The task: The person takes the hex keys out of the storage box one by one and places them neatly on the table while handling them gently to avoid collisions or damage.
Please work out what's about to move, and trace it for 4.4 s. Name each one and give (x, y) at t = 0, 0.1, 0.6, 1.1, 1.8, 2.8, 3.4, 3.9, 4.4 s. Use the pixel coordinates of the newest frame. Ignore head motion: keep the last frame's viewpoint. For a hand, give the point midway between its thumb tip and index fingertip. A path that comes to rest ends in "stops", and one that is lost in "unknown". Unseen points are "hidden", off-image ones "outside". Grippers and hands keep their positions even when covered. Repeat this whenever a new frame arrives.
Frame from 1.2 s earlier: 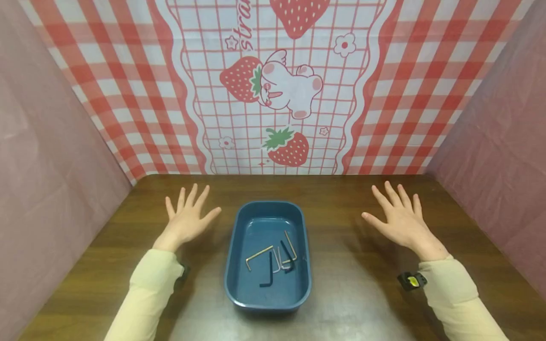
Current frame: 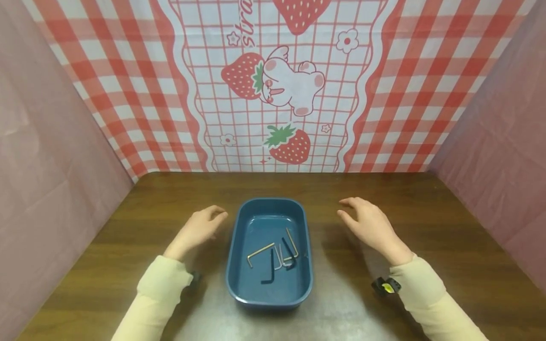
black hex key: (289, 253) (289, 253) (289, 253) hidden hidden (281, 240) (289, 223) (306, 213) (319, 213)
left hand: (233, 213) (238, 214) (248, 222) stops
right hand: (343, 206) (334, 208) (295, 219) (291, 241) (293, 243) (289, 240) (293, 225) (310, 211) (322, 209)

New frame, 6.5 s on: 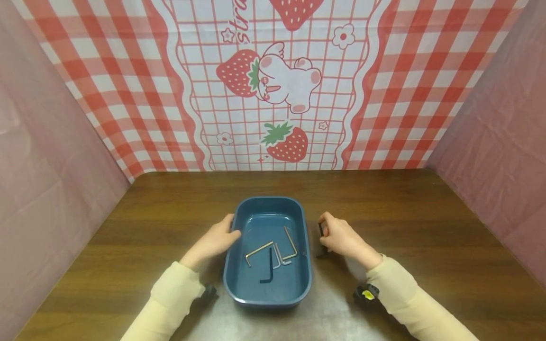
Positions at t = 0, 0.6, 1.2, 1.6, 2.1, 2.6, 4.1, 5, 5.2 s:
right hand: (326, 229) (325, 233) (325, 235) (325, 235) (325, 234) (324, 224) (287, 217) (283, 231) (283, 233)

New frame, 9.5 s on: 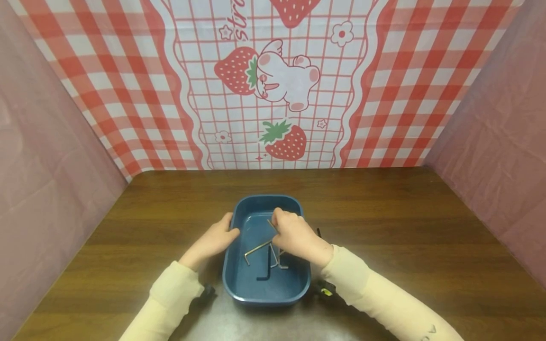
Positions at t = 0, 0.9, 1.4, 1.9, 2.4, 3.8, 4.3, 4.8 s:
gold hex key: (277, 231) (291, 218) (304, 213) (320, 214) (328, 218) (334, 243) (333, 246) (332, 247)
right hand: (283, 230) (295, 212) (308, 206) (323, 209) (331, 212) (337, 232) (335, 237) (334, 237)

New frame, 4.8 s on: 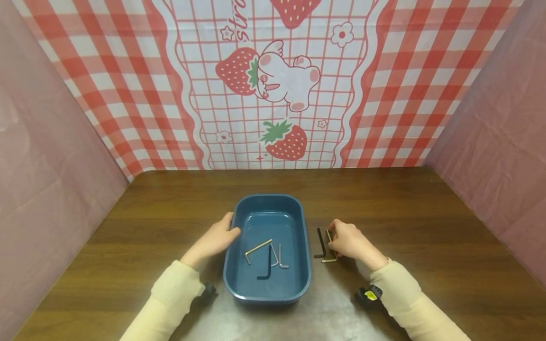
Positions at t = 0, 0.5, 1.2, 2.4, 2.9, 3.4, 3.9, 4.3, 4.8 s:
right hand: (334, 236) (335, 237) (334, 233) (311, 215) (294, 216) (283, 229) (284, 243) (282, 249) (281, 251)

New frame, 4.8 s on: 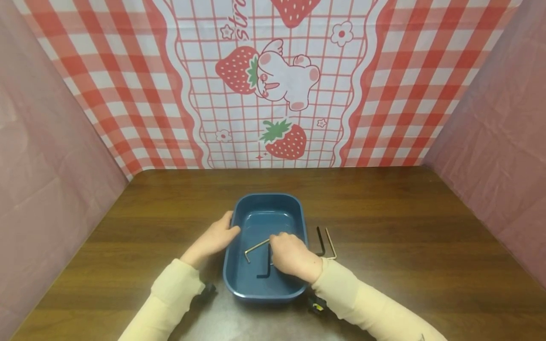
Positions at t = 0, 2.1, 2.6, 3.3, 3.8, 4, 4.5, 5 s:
small silver hex key: hidden hidden hidden (272, 243) (274, 238) (275, 234) (280, 223) (291, 218)
right hand: (281, 249) (279, 249) (280, 247) (281, 244) (280, 237) (281, 234) (286, 225) (294, 219)

